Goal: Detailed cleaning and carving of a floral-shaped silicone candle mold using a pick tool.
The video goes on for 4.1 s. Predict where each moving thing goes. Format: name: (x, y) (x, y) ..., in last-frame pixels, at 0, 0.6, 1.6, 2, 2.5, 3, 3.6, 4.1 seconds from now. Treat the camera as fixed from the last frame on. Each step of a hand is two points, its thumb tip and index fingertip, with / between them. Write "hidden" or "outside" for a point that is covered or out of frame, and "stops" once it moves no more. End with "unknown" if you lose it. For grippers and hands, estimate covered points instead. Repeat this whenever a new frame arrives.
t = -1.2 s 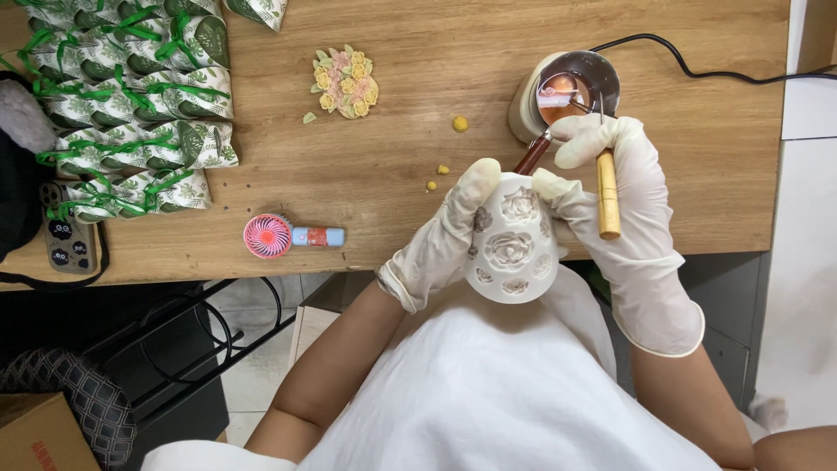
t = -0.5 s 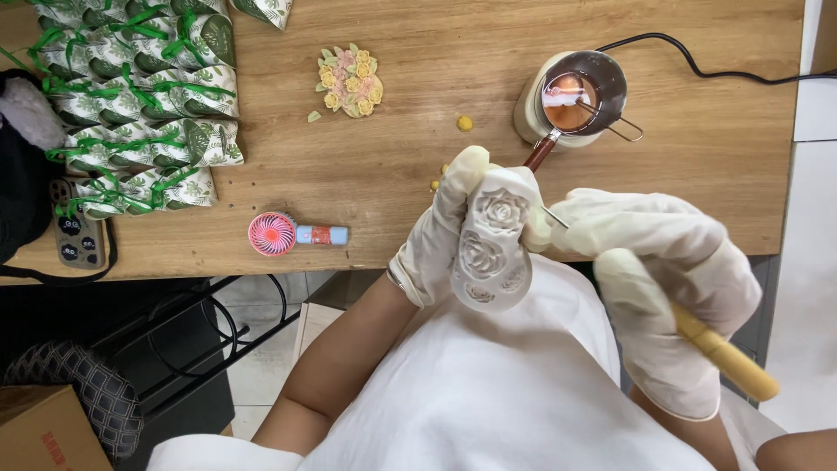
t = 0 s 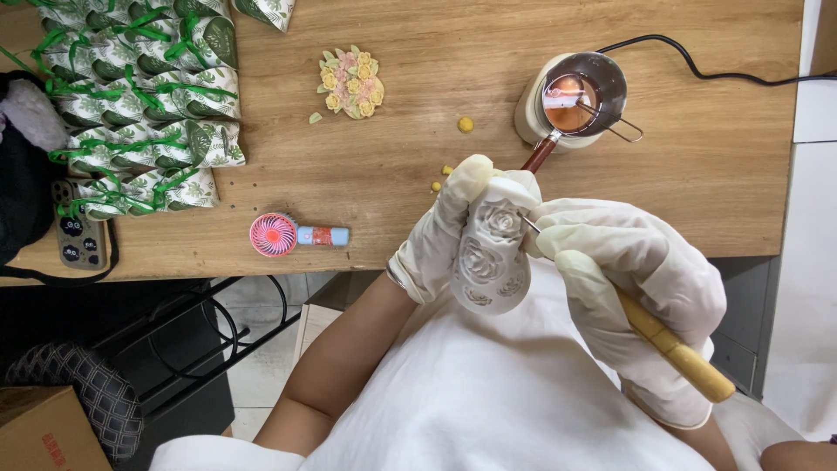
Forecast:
wooden-handled pick tool: (643, 321) (640, 323) (641, 302) (631, 309) (618, 323) (614, 321) (621, 307) (608, 307)
left hand: (466, 161)/(526, 219) (453, 169)/(523, 213) (453, 158)/(525, 218) (444, 143)/(510, 201) (456, 150)/(524, 201) (456, 150)/(523, 205) (460, 155)/(521, 205) (463, 163)/(514, 213)
right hand: (563, 251)/(578, 254) (574, 260)/(584, 261) (579, 250)/(590, 232) (566, 249)/(562, 252) (563, 253)/(568, 244) (552, 258)/(562, 248) (557, 251)/(567, 243) (553, 253)/(561, 239)

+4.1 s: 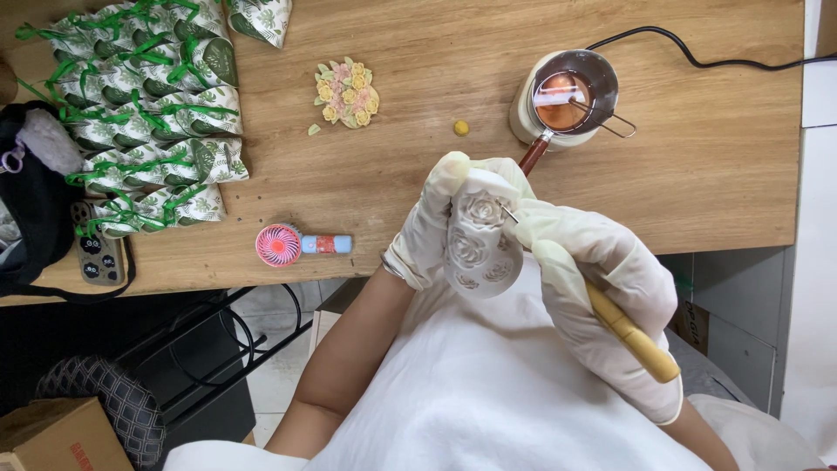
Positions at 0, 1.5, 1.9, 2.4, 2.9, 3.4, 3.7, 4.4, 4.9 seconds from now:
white silicone flower mold: (483, 233) (491, 225) (491, 223) (499, 222) (470, 198) (464, 220) (462, 222) (474, 219) (473, 219)
wooden-handled pick tool: (599, 302) (617, 289) (613, 294) (588, 296) (680, 292) (624, 325) (622, 327) (635, 325) (623, 312)
left hand: (451, 165)/(506, 212) (468, 166)/(517, 184) (485, 174)/(513, 188) (489, 172)/(510, 178) (409, 119)/(506, 186) (366, 162)/(511, 193) (413, 187)/(512, 195) (466, 168)/(519, 204) (478, 174)/(511, 197)
right hand: (543, 250)/(550, 236) (569, 233)/(568, 233) (564, 236)/(567, 234) (539, 237)/(545, 227) (625, 230)/(624, 220) (546, 268)/(568, 271) (538, 274)/(553, 271) (558, 256)/(581, 262) (555, 253)/(573, 247)

